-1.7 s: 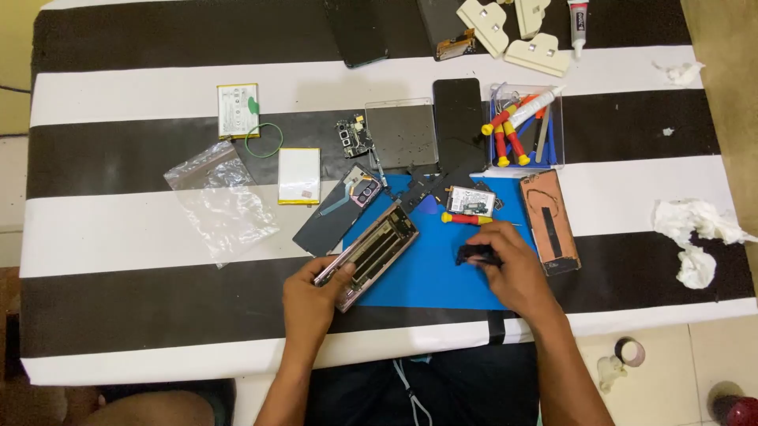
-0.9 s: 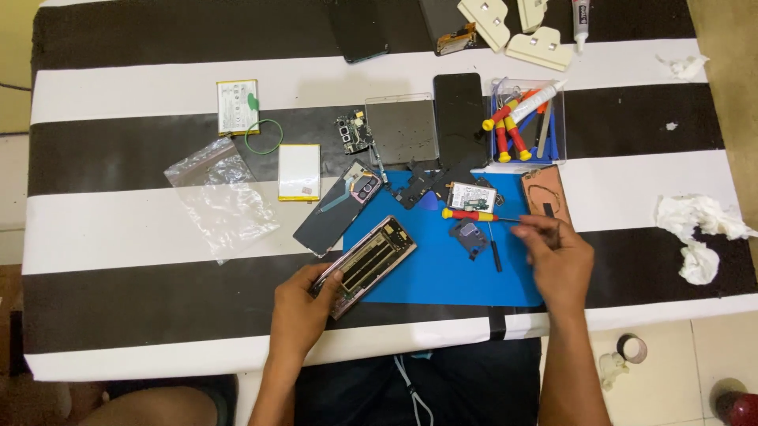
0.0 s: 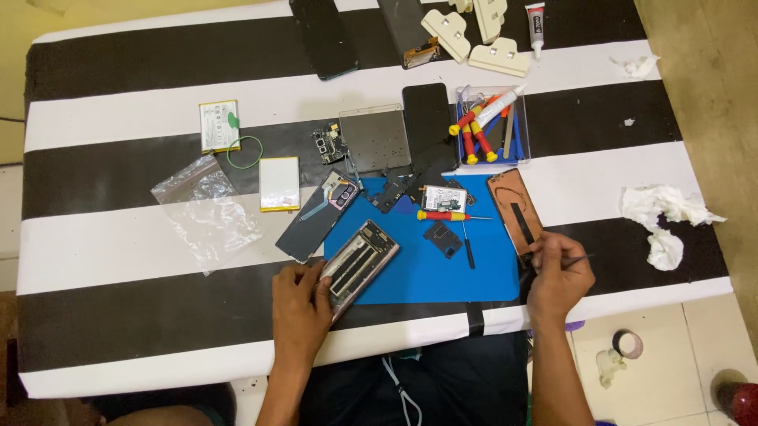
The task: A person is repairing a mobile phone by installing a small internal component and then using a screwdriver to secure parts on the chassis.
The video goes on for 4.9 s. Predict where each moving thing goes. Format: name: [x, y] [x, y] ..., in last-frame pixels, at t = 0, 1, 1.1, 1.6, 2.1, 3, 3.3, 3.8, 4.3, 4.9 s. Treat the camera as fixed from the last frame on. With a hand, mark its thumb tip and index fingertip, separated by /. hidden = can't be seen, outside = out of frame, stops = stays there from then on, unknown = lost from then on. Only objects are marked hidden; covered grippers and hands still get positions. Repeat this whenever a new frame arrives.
open phone chassis: [355, 267] [382, 276] [383, 275] [378, 269] stops
red and yellow screwdriver: [447, 215] [473, 215] [485, 207] [481, 204] [481, 204] [481, 204] [481, 204] [477, 203] [494, 205] [501, 205]
metal tweezers: [573, 260] [519, 215] [520, 215] [521, 218] [522, 222] [577, 229] hidden hidden hidden hidden
copper-backed phone screen: [516, 212] [516, 212] [516, 212] [516, 212] [514, 208] [557, 222] [546, 211] [550, 218] stops
dark phone back cover: [319, 217] [319, 217] [319, 217] [319, 217] [318, 215] [321, 217] [318, 223] [301, 223] stops
left hand: [325, 279]/[322, 260] [380, 310]/[360, 259] [378, 306]/[363, 257] [371, 299]/[356, 249] [300, 258]/[298, 237] [303, 259]/[296, 248] [303, 259]/[295, 261] [374, 218]/[378, 196] [375, 212]/[378, 181] [363, 214]/[367, 184]
right hand: [553, 237]/[544, 239] [505, 233]/[504, 229] [515, 232]/[516, 231] [499, 231]/[502, 228] [504, 229]/[527, 220] [557, 221]/[575, 221] [542, 210]/[570, 200] [478, 226]/[488, 214] [500, 225]/[505, 220] [505, 223]/[513, 219]

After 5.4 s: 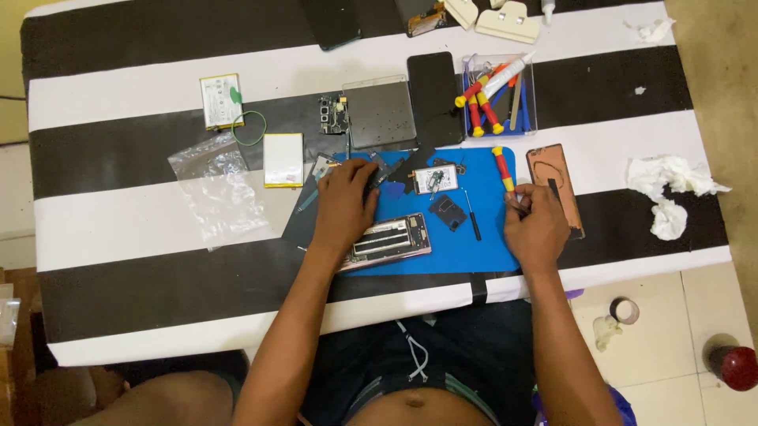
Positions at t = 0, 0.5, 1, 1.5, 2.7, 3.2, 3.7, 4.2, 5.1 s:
red and yellow screwdriver: [506, 175] [505, 180] [505, 175] [505, 172] [501, 162] [506, 181] [490, 187] stops
metal tweezers: hidden hidden hidden hidden hidden hidden hidden [485, 228] [462, 242]
black plastic board cover: [379, 170] [375, 177] [370, 178] [367, 175] hidden hidden [360, 181] stops
left hand: [375, 189]/[375, 165] [369, 195]/[369, 165] [363, 196]/[369, 169] [359, 194]/[365, 166] [400, 196]/[404, 166] [396, 184]/[403, 162] [424, 197]/[435, 166] [421, 230]/[429, 213] [457, 234]/[458, 227]
right hand: [508, 200]/[518, 195] [507, 200]/[516, 197] [508, 196]/[515, 196] [507, 197]/[515, 197] [518, 152]/[513, 141] [511, 205]/[511, 192] [515, 197]/[514, 189] [477, 233]/[472, 219] [447, 251]/[441, 252]

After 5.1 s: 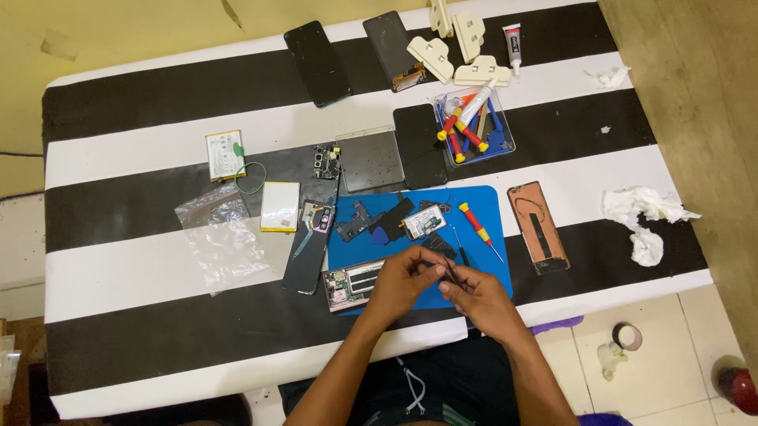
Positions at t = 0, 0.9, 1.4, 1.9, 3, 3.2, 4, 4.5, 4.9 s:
metal tweezers: [454, 275] [506, 249] hidden hidden [491, 250] [489, 252] [518, 264] [517, 256] [528, 208]
black speaker module: [439, 246] [439, 246] [438, 246] [464, 230] [456, 231] stops
left hand: [447, 268]/[448, 261] [378, 241]/[379, 235] [376, 237]/[376, 210] [379, 238]/[373, 219] [390, 304]/[390, 256] [390, 302]/[389, 248] [386, 306]/[361, 255] [377, 300]/[358, 262] [378, 299]/[359, 261]
right hand: [440, 284]/[435, 285] [523, 250]/[524, 250] [445, 259]/[455, 236] [467, 240]/[475, 234] [482, 252]/[484, 247] [477, 253]/[483, 244] [500, 270]/[516, 259] [500, 262]/[508, 254] [521, 209]/[520, 198]

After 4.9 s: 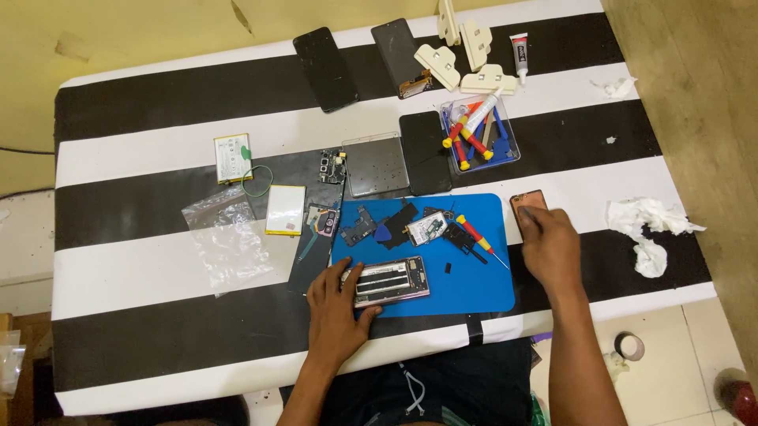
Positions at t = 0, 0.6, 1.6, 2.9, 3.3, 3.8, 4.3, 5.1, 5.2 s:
metal tweezers: [531, 217] hidden hidden [498, 188] [491, 191] [493, 253] [481, 297] [444, 265] [443, 265]
left hand: [380, 304]/[361, 265] [380, 302]/[363, 265] [380, 303]/[363, 265] [355, 300]/[343, 269] [323, 279]/[293, 261] [317, 272]/[304, 260] [390, 303]/[370, 264] stops
right hand: [524, 218]/[523, 207] [505, 215]/[503, 182] [493, 220]/[501, 185] [495, 189]/[498, 183] [493, 194]/[499, 193] [503, 245]/[490, 252] [463, 284]/[463, 277] [431, 267]/[433, 264] [428, 267]/[432, 265]

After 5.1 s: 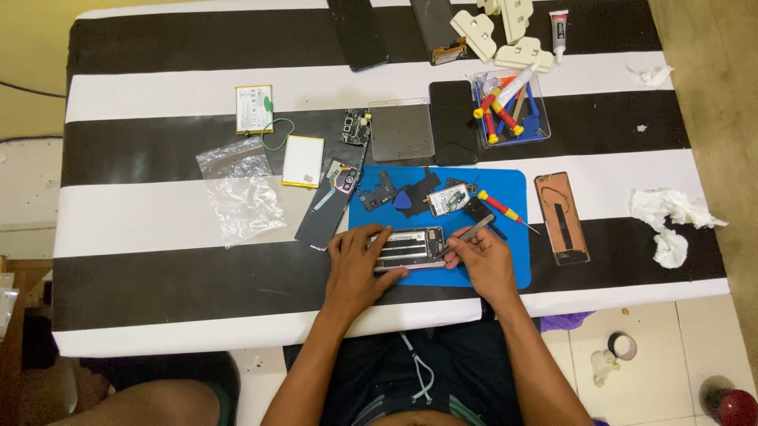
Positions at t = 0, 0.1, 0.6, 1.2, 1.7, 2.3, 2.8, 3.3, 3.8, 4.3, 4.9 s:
red and yellow screwdriver: [503, 209] [503, 209] [503, 209] [503, 209] [514, 193] [473, 227] [472, 229] [471, 230] [453, 236] [446, 236] [456, 227]
metal tweezers: [470, 233] [469, 233] [469, 234] [489, 221] [473, 217] stops
left hand: [403, 272]/[390, 231] [403, 271]/[390, 230] [402, 272]/[391, 231] [404, 265]/[391, 225] [420, 267]/[425, 247] [418, 261]/[426, 247] stops
right hand: [449, 239]/[450, 237] [447, 239]/[450, 239] [450, 235]/[452, 241] [475, 236]/[491, 222] [510, 207]/[523, 166] [462, 234]/[497, 211] [464, 237]/[497, 214] [464, 236]/[495, 216] [444, 250]/[464, 226] [444, 242]/[448, 225] [452, 236]/[466, 211]

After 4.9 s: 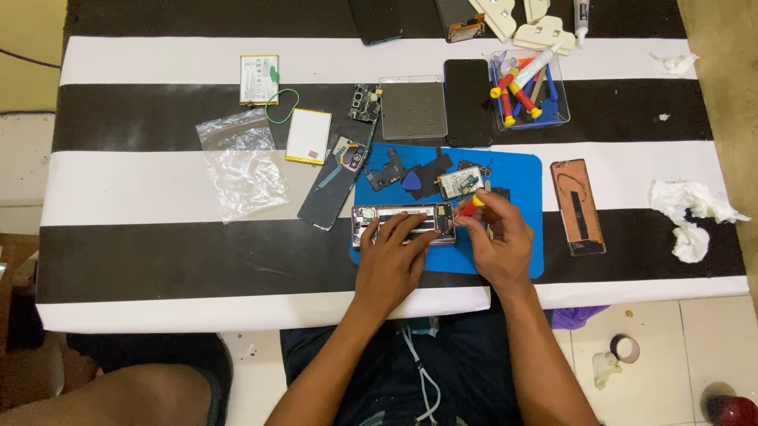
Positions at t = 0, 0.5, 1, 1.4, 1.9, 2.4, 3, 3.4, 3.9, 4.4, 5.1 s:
red and yellow screwdriver: [468, 208] [469, 209] [522, 191] [494, 212] [490, 212] [491, 215] [479, 223] stops
right hand: [464, 216]/[481, 189] [468, 219]/[487, 193] [525, 188]/[563, 166] [487, 218]/[519, 194] [484, 219]/[515, 195] [486, 221]/[517, 199] [477, 226]/[497, 207] [477, 224]/[486, 208] [464, 223]/[475, 209] [476, 217]/[473, 211] [470, 222]/[477, 219]

